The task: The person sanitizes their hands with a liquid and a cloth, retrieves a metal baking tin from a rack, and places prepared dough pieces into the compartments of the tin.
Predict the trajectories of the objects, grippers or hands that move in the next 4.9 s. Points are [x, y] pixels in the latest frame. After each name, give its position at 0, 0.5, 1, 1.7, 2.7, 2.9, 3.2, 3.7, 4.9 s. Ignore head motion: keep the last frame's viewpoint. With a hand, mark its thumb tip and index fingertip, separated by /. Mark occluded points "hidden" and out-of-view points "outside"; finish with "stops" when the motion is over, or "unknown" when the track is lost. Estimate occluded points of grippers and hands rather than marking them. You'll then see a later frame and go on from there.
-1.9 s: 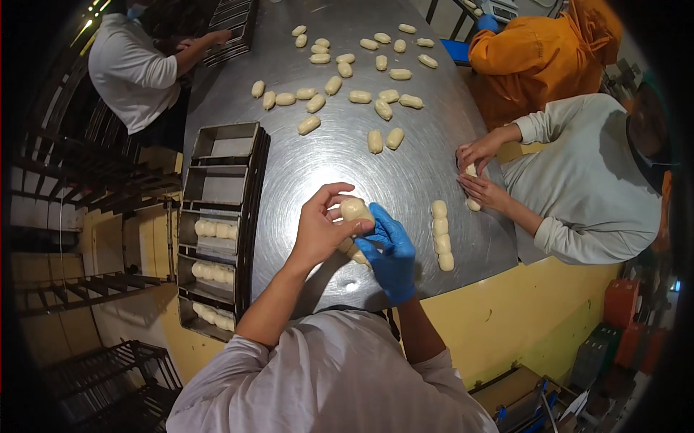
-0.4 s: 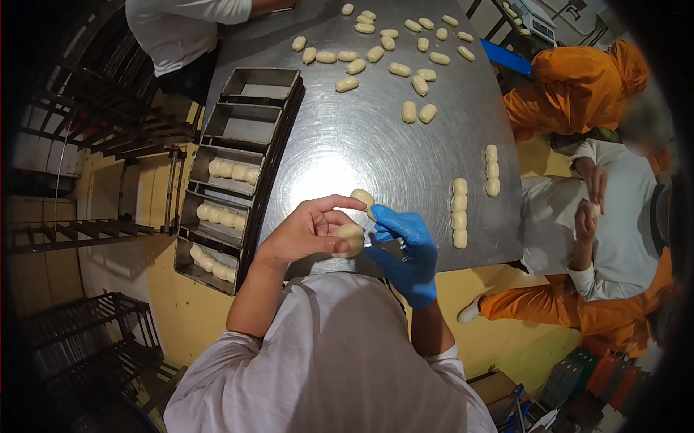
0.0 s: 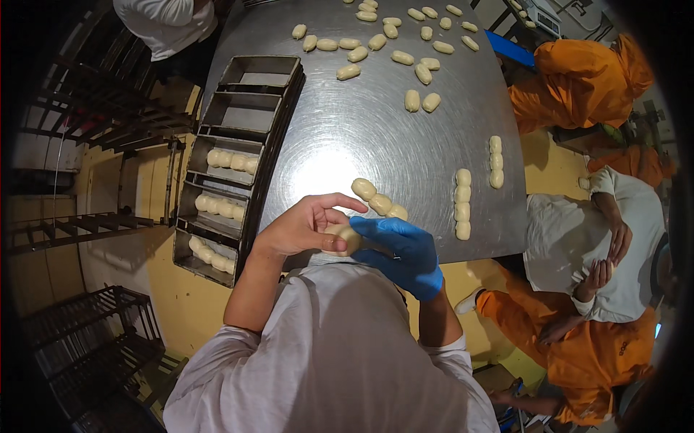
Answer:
oval dough piece: [343, 239] [337, 231] [335, 230] [339, 216] [345, 176] hidden hidden hidden hidden
row of dough pieces: [381, 202] [381, 202] [381, 202] [381, 202] [373, 199] [380, 199] [381, 200] [380, 203] [260, 125]
left hand: [347, 252]/[364, 210] [345, 248]/[354, 202] [344, 249]/[349, 200] [345, 219]/[352, 199] [358, 179]/[345, 158] [362, 197]/[365, 179] [364, 206]/[376, 182] [368, 210]/[376, 191] [253, 135]/[259, 120]
right hand: [359, 256]/[357, 224] [361, 244]/[359, 224] [359, 238]/[354, 225] [366, 224]/[365, 219] [401, 219]/[410, 202] [393, 220]/[407, 210] [390, 220]/[402, 198] [378, 215]/[390, 191] [268, 134]/[270, 122]

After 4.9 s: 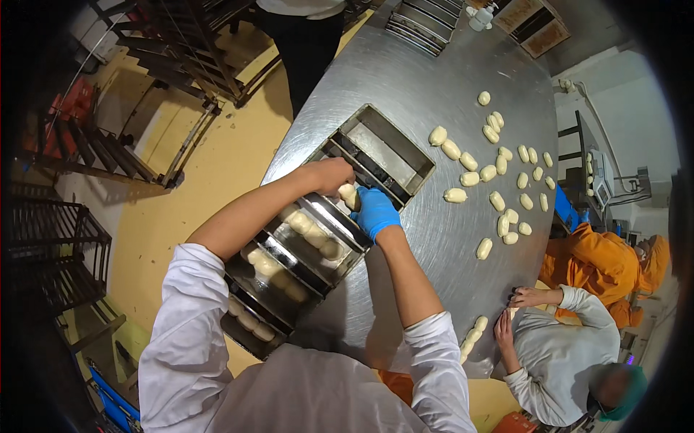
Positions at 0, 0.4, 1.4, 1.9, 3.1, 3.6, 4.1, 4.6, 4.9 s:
row of dough pieces: [473, 339] [472, 334] [469, 321] [458, 318] [382, 153] [376, 152] stops
five-compartment metal baking tin: [311, 233] [311, 233] [311, 233] [311, 233] [311, 233] [311, 233] [316, 232] [279, 244] [287, 247]
left hand: [334, 199]/[347, 185] [332, 173]/[332, 174] [446, 307]/[476, 308] [443, 311]/[459, 316] [367, 160]/[381, 147] [385, 198]/[398, 181] [164, 287]/[163, 280] [154, 267]/[157, 261] [222, 316]/[234, 313]
right hand: [353, 212]/[359, 198] [367, 204]/[368, 203] [438, 329]/[462, 340] [445, 312]/[457, 316] [386, 169]/[390, 156] [404, 157]/[402, 153] [404, 150]/[407, 135] [256, 332]/[263, 322] [271, 342]/[285, 334]

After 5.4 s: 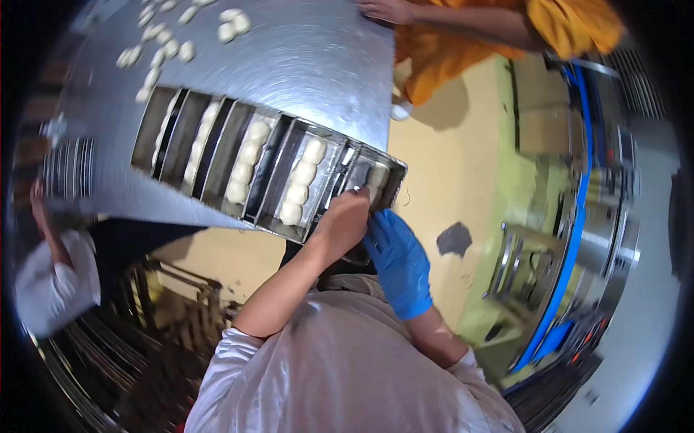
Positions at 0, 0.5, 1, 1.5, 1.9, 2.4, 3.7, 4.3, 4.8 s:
row of dough pieces: [374, 186] [354, 211] [363, 199] [356, 201] [375, 210] stops
five-compartment metal baking tin: [247, 162] [247, 162] [247, 162] [247, 162] [247, 162] [255, 174] [265, 197] [247, 259] [245, 320]
left hand: [364, 209]/[367, 201] [349, 191]/[367, 195] [357, 190]/[360, 191] [354, 186]/[365, 189] [363, 170]/[386, 176] [113, 123]/[114, 115] [154, 168]/[157, 170] [187, 334]/[195, 335] [263, 396]/[273, 394]
right hand: [402, 229]/[390, 211] [334, 238]/[360, 217] [334, 216]/[363, 212] [343, 213]/[364, 208] [352, 220]/[370, 206] [358, 204]/[374, 188] [432, 226]/[443, 234] [355, 123]/[389, 122] [210, 201]/[218, 172]

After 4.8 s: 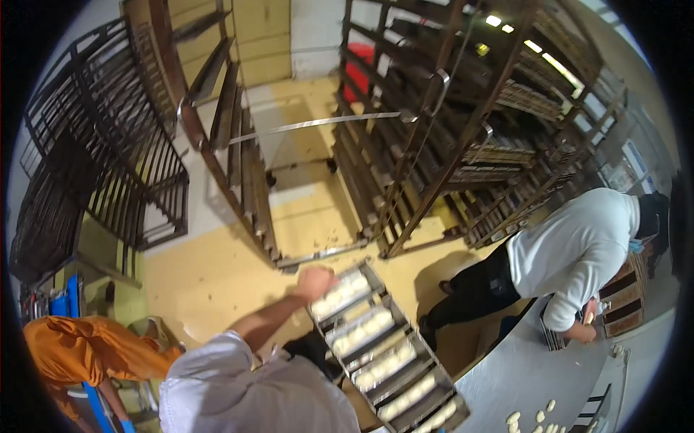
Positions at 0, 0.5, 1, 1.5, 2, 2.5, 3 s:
five-compartment metal baking tin: [385, 366] [343, 302] [329, 275] [322, 253] [319, 247] [310, 221] [315, 195]
left hand: [335, 282]/[323, 282] [270, 271]/[262, 275] [266, 277]/[260, 281] [260, 273]/[254, 280] [263, 269]/[256, 278] [252, 301]/[251, 304] [273, 275]/[274, 277]
right hand: [439, 426]/outside [435, 329]/[434, 333] [395, 284]/[398, 288] [372, 243]/[378, 248] [336, 266]/[336, 270] [320, 236]/[320, 237] [304, 234]/[303, 234]

